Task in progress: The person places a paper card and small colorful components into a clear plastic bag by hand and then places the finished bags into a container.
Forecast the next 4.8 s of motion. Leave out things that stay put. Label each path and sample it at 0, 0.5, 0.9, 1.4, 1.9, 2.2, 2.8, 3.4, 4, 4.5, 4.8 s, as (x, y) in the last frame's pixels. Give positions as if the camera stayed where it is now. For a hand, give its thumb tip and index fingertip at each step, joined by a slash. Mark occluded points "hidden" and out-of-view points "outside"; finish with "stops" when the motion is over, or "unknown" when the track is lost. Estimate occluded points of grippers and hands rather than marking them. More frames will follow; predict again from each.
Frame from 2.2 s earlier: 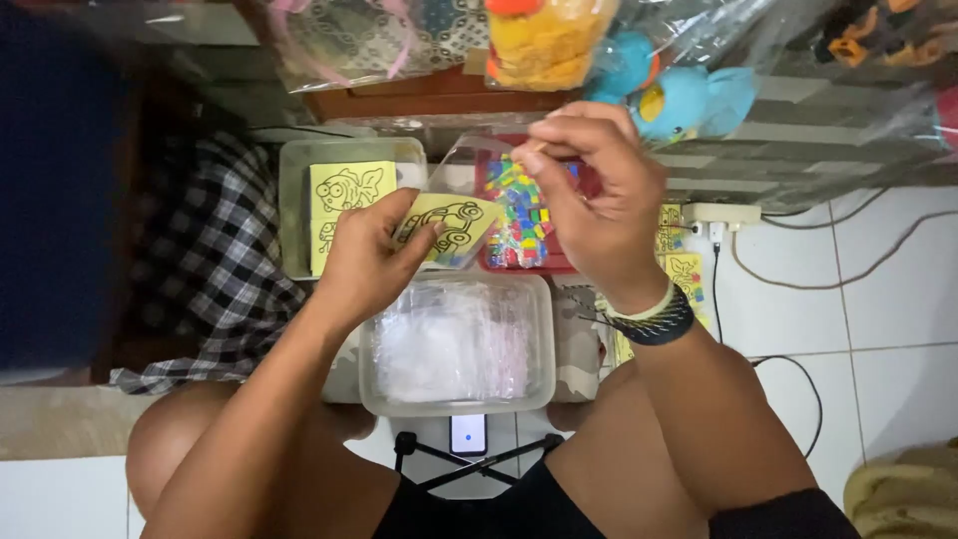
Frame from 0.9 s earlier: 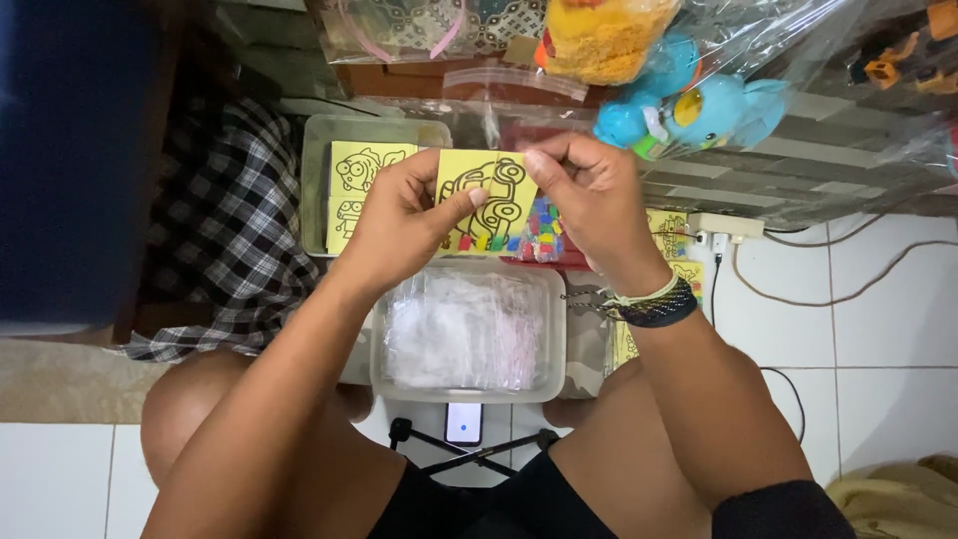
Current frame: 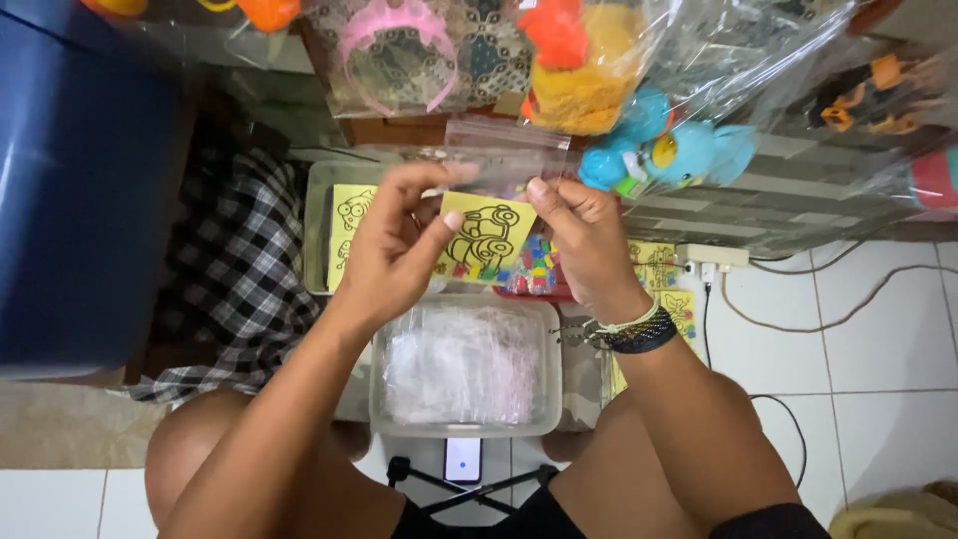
bagged yellow car card: (484, 237) (466, 242) (476, 238) (473, 240) (481, 229) (477, 219) (545, 185) (827, 367) (707, 330) (653, 253) (659, 242)
left hand: (457, 211)/(453, 172) (458, 217)/(468, 187) (455, 219)/(464, 193) (452, 207)/(456, 199) (451, 203)/(444, 216) (450, 204)/(435, 218) (433, 207)/(432, 206) (426, 348)/(443, 321) (426, 377)/(432, 331) (415, 398)/(421, 337) (414, 400)/(420, 337)
right hand: (537, 185)/(519, 204) (515, 209)/(548, 132) (508, 216)/(503, 186) (509, 211)/(517, 213) (514, 208)/(522, 200) (514, 205)/(523, 190) (584, 172)/(600, 162) (838, 383)/(852, 387) (714, 335)/(728, 331) (667, 267)/(663, 263) (670, 254)/(673, 253)

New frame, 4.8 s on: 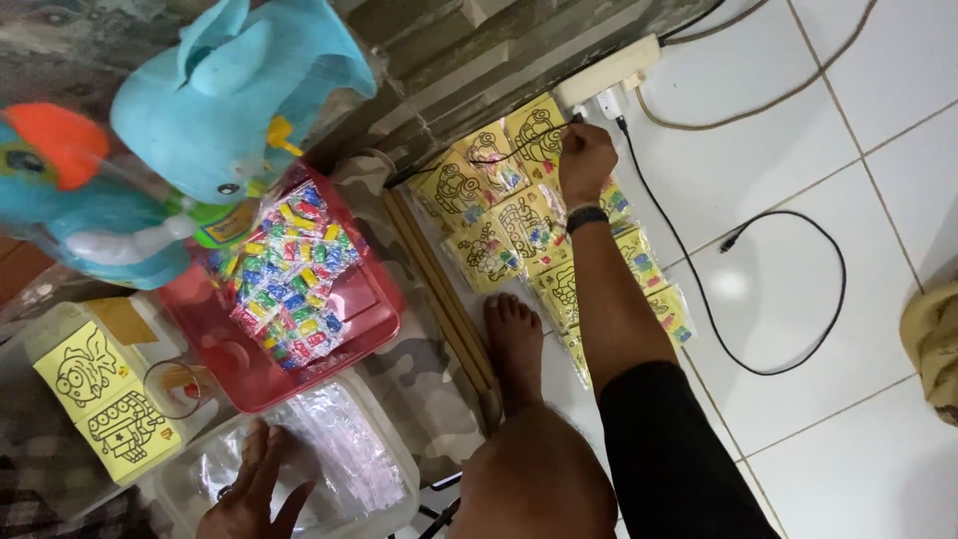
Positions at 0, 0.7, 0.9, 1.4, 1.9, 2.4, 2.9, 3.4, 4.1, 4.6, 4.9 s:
clear plastic bag: hidden hidden hidden (304, 438) (269, 432) outside (52, 431) outside (69, 438) outside outside
left hand: (307, 491)/(277, 431) (304, 452)/(294, 425) (308, 422)/(306, 412) (305, 451)/(301, 440) (268, 468)/(268, 460) (31, 480)/outside (34, 487)/(21, 383) (39, 460)/(20, 413) (74, 481)/(67, 428) outside outside
right hand: (570, 132)/(573, 128) (553, 231)/(556, 207) (590, 282)/(599, 258) (580, 242)/(594, 212) (582, 226)/(578, 203) (47, 491)/(4, 361) (73, 424)/(76, 409) outside (90, 435)/(82, 421) (108, 395)/(93, 394) (178, 380)/(155, 355)

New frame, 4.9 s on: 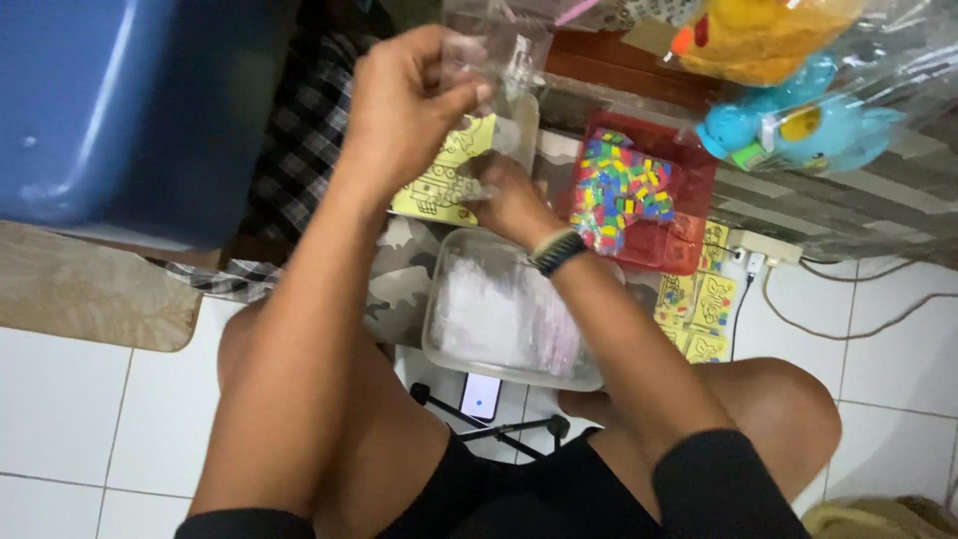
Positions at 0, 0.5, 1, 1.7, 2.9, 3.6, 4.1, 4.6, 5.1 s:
clear plastic bag: (497, 67) (487, 98) (497, 50) (582, 224) (610, 212) (592, 206) (592, 213) (603, 176) (547, 104)
yellow tank card: (440, 192) (443, 207) (570, 225) (700, 170) (610, 215) (595, 211) (589, 220) (580, 207) (535, 137)
left hand: (482, 94)/(481, 63) (474, 87)/(474, 48) (474, 89)/(474, 46) (562, 233)/(578, 202) (585, 223)/(592, 216) (587, 219)/(595, 202) (587, 221)/(595, 194) (569, 218)/(570, 204) (537, 152)/(518, 135)
right hand: (469, 205)/(467, 175) (460, 179)/(461, 164) (608, 206)/(604, 203) (734, 159)/(754, 156) (637, 191)/(650, 183) (631, 189)/(635, 176) (626, 197)/(629, 187) (655, 177)/(652, 178) (606, 244)/(607, 202)

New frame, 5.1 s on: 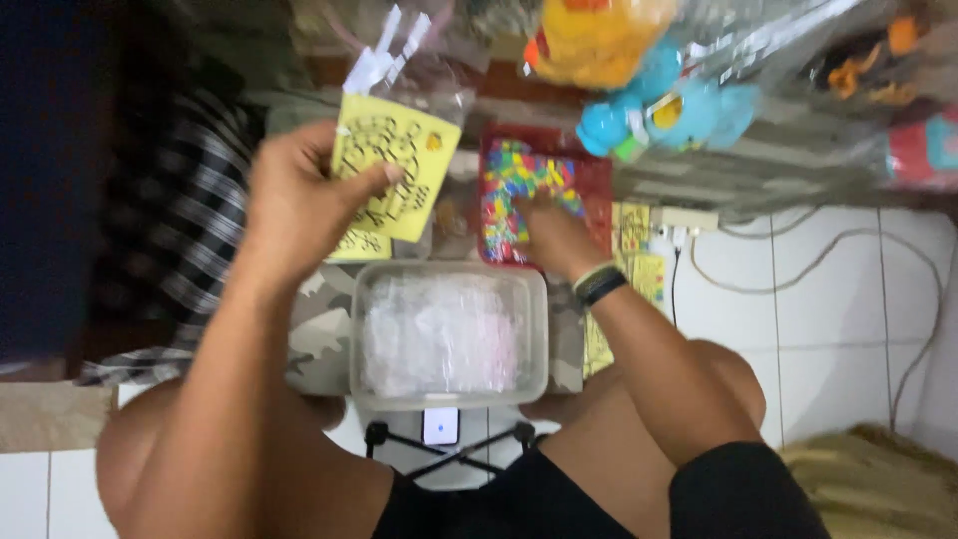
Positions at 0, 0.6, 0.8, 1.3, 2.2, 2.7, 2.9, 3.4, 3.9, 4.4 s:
clear plastic bag: (398, 132) (378, 139) (391, 155) (446, 186) (472, 226) (473, 233) (475, 233) (483, 238) (401, 133) (391, 112)
yellow tank card: (392, 166) (371, 180) (383, 191) (438, 217) (465, 237) (468, 242) (469, 241) (472, 245) (402, 159) (394, 145)
small multicolored packet strip: hidden (533, 216) (551, 199) (588, 180) (542, 191) (577, 171) (559, 195) (511, 225) (435, 123) (417, 135)
left hand: (399, 180)/(378, 166) (367, 191)/(368, 179) (380, 195)/(380, 185) (443, 225)/(426, 229) (445, 248)/(444, 231) (461, 252)/(450, 244) (458, 250)/(454, 241) (474, 255)/(466, 251) (402, 168)/(398, 165) (396, 153)/(396, 154)
right hand: (522, 248)/(516, 207) (542, 217)/(531, 212) (552, 204)/(556, 171) (599, 187)/(594, 152) (561, 183)/(561, 174) (597, 159)/(599, 158) (575, 182)/(571, 175) (512, 222)/(518, 215) (542, 186)/(538, 175) (461, 252)/(452, 233)

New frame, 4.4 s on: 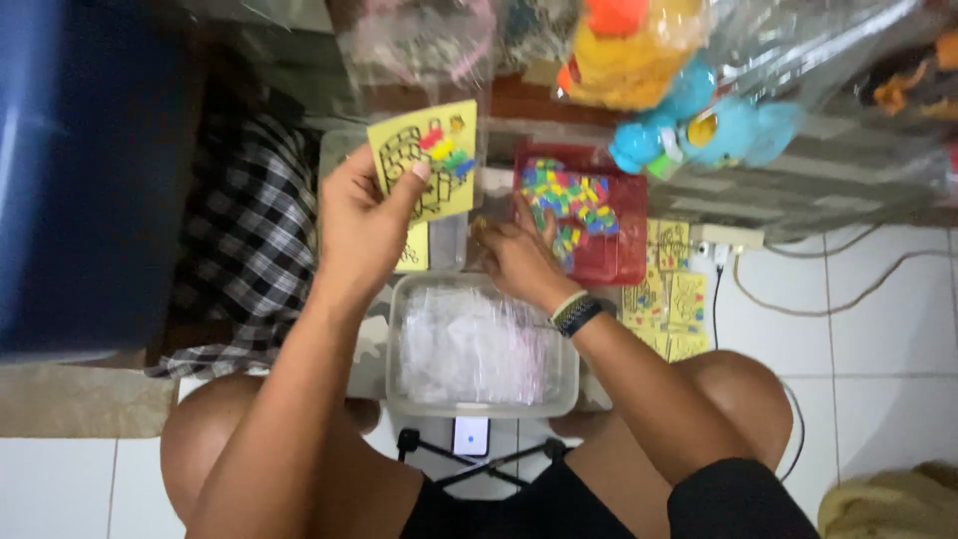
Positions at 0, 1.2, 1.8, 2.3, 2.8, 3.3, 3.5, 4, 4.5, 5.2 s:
clear plastic bag: (422, 132) (431, 145) (431, 147) (500, 215) (509, 234) (510, 240) (504, 227) (506, 220) (520, 230) (511, 227)
yellow tank card: (425, 162) (430, 181) (429, 175) (493, 230) (504, 246) (504, 252) (499, 241) (501, 235) (516, 244) (509, 243)
small multicolored packet strip: (446, 151) (452, 167) (450, 164) (505, 228) (522, 244) (516, 253) (512, 240) (511, 234) (510, 264) (502, 262)
thin wooden stick: hidden hidden (508, 233) (601, 181) (548, 203) (515, 224) hidden hidden hidden hidden
left hand: (426, 168)/(426, 169) (429, 182)/(429, 188) (432, 180)/(429, 185) (481, 235)/(480, 226) (494, 252)/(498, 243) (499, 250)/(498, 249) (496, 240)/(497, 242) (495, 235)/(498, 228) (506, 233)/(502, 187) (482, 201)/(499, 212)
right hand: (488, 260)/(479, 241) (493, 242)/(492, 240) (512, 227)/(510, 221) (636, 173)/(653, 173) (563, 195)/(578, 183) (519, 213)/(518, 208) (581, 182)/(577, 148) (561, 198)/(590, 126) (559, 185)/(553, 191) (547, 190)/(548, 221)

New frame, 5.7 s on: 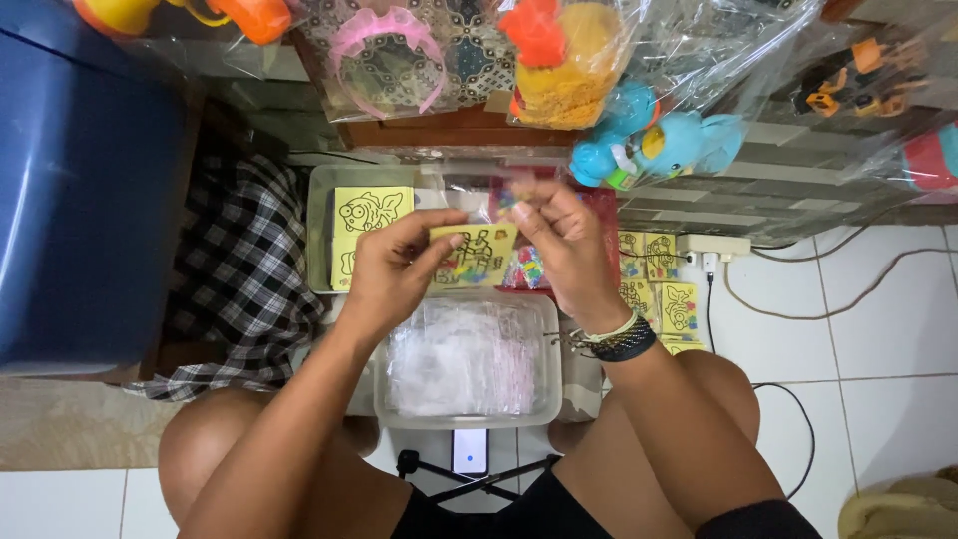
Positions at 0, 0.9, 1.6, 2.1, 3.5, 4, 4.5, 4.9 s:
clear plastic bag: (473, 249) (475, 255) (476, 236) (476, 226) (802, 294) (727, 348) (660, 293) (666, 296)
yellow tank card: (473, 255) (475, 255) (476, 236) (476, 226) (802, 294) (727, 348) (660, 293) (666, 296)
small multicolored packet strip: (469, 273) (474, 277) (473, 260) (474, 250) (793, 294) (713, 361) (657, 309) (671, 315)
left hand: (468, 242)/(474, 221) (449, 237)/(445, 228) (452, 240)/(446, 236) (455, 244)/(453, 230) (446, 360)/(448, 330) (438, 358)/(446, 334) (428, 367)/(438, 347) (449, 348)/(462, 337)
right hand: (519, 209)/(513, 192) (510, 224)/(514, 222) (508, 224)/(515, 221) (508, 219)/(513, 223) (839, 303)/(845, 306) (737, 363)/(743, 356) (675, 299)/(678, 295) (669, 324)/(680, 316)

